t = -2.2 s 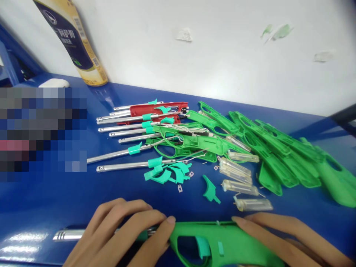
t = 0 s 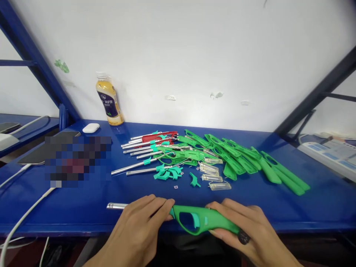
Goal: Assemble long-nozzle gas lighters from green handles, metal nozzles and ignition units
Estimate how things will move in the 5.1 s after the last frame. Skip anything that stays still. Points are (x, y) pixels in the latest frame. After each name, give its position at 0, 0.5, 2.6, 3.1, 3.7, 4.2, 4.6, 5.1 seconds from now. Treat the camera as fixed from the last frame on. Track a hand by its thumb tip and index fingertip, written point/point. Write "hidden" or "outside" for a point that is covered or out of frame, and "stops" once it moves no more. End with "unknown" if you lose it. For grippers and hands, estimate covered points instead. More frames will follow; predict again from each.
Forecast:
green long-nozzle lighter: (199, 218) (201, 215) hidden (196, 204) (195, 210) stops
small red and blue screwdriver: (243, 237) (238, 228) hidden (251, 185) (244, 218) (238, 224) (250, 235) (243, 234)
right hand: (212, 230)/(206, 209) (210, 225)/(203, 210) (235, 173)/(226, 175) (234, 178)/(227, 178) (216, 205)/(215, 209) (218, 210)/(209, 209) (223, 214)/(210, 207) (221, 213)/(207, 205)

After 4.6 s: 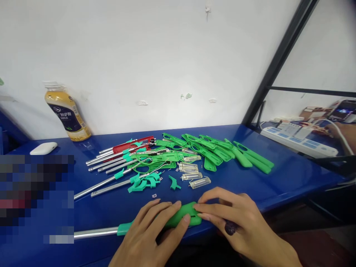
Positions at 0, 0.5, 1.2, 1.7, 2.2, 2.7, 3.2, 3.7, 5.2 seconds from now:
small red and blue screwdriver: (230, 228) (224, 229) (227, 228) (228, 229) (253, 213) (220, 180) (216, 180) (211, 186) (207, 192)
right hand: (204, 213)/(190, 209) (203, 212)/(187, 208) (202, 214)/(189, 210) (202, 216)/(193, 217) (222, 207)/(209, 196) (241, 153)/(235, 186) (236, 158)/(227, 188) (228, 166)/(216, 194) (209, 186)/(202, 179)

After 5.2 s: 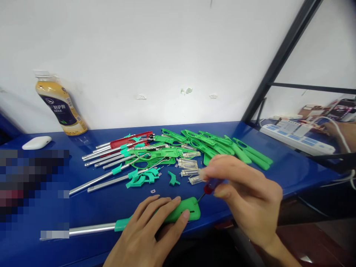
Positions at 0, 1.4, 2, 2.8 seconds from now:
right hand: (211, 182)/(205, 174) (206, 184)/(193, 174) (205, 177)/(199, 163) (206, 179)/(196, 160)

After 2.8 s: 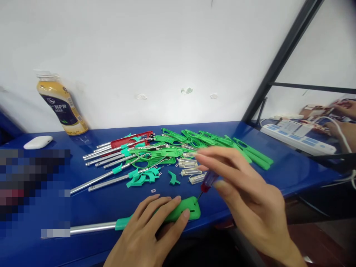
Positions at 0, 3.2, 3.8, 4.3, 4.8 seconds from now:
green long-nozzle lighter: (174, 214) (278, 154) stops
green handle half-shell: hidden hidden (204, 194) (190, 204) (189, 204)
right hand: (206, 179)/(195, 160) (212, 141)/(213, 131) (239, 201)/(227, 178) (217, 208)/(204, 190) (216, 209)/(205, 190)

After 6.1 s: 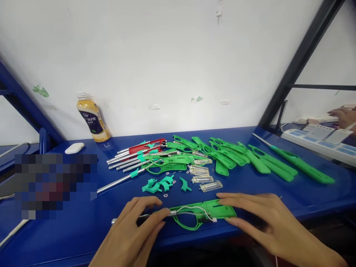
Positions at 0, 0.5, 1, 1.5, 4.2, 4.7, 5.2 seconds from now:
green handle half-shell: (205, 211) (205, 210) (204, 210) (204, 210) (195, 209) stops
left hand: (157, 222)/(168, 207) (150, 219)/(167, 206) (153, 220)/(167, 209) (151, 216)/(168, 212) unknown
right hand: (231, 220)/(218, 202) (230, 218)/(219, 204) (230, 217)/(220, 205) (229, 217)/(218, 203) (207, 211)/(204, 211) stops

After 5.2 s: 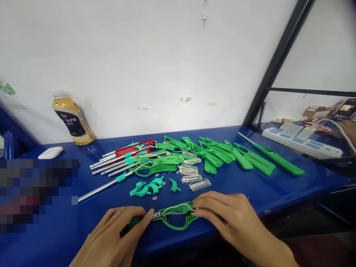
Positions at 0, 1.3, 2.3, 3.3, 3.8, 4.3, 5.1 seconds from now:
green handle half-shell: (184, 212) (190, 210) stops
metal nozzle with teal collar and wires: hidden (117, 225) (98, 231) (119, 224) (126, 217) stops
teal plastic trigger: (174, 186) (174, 186) (172, 193) (181, 216) (182, 214) stops

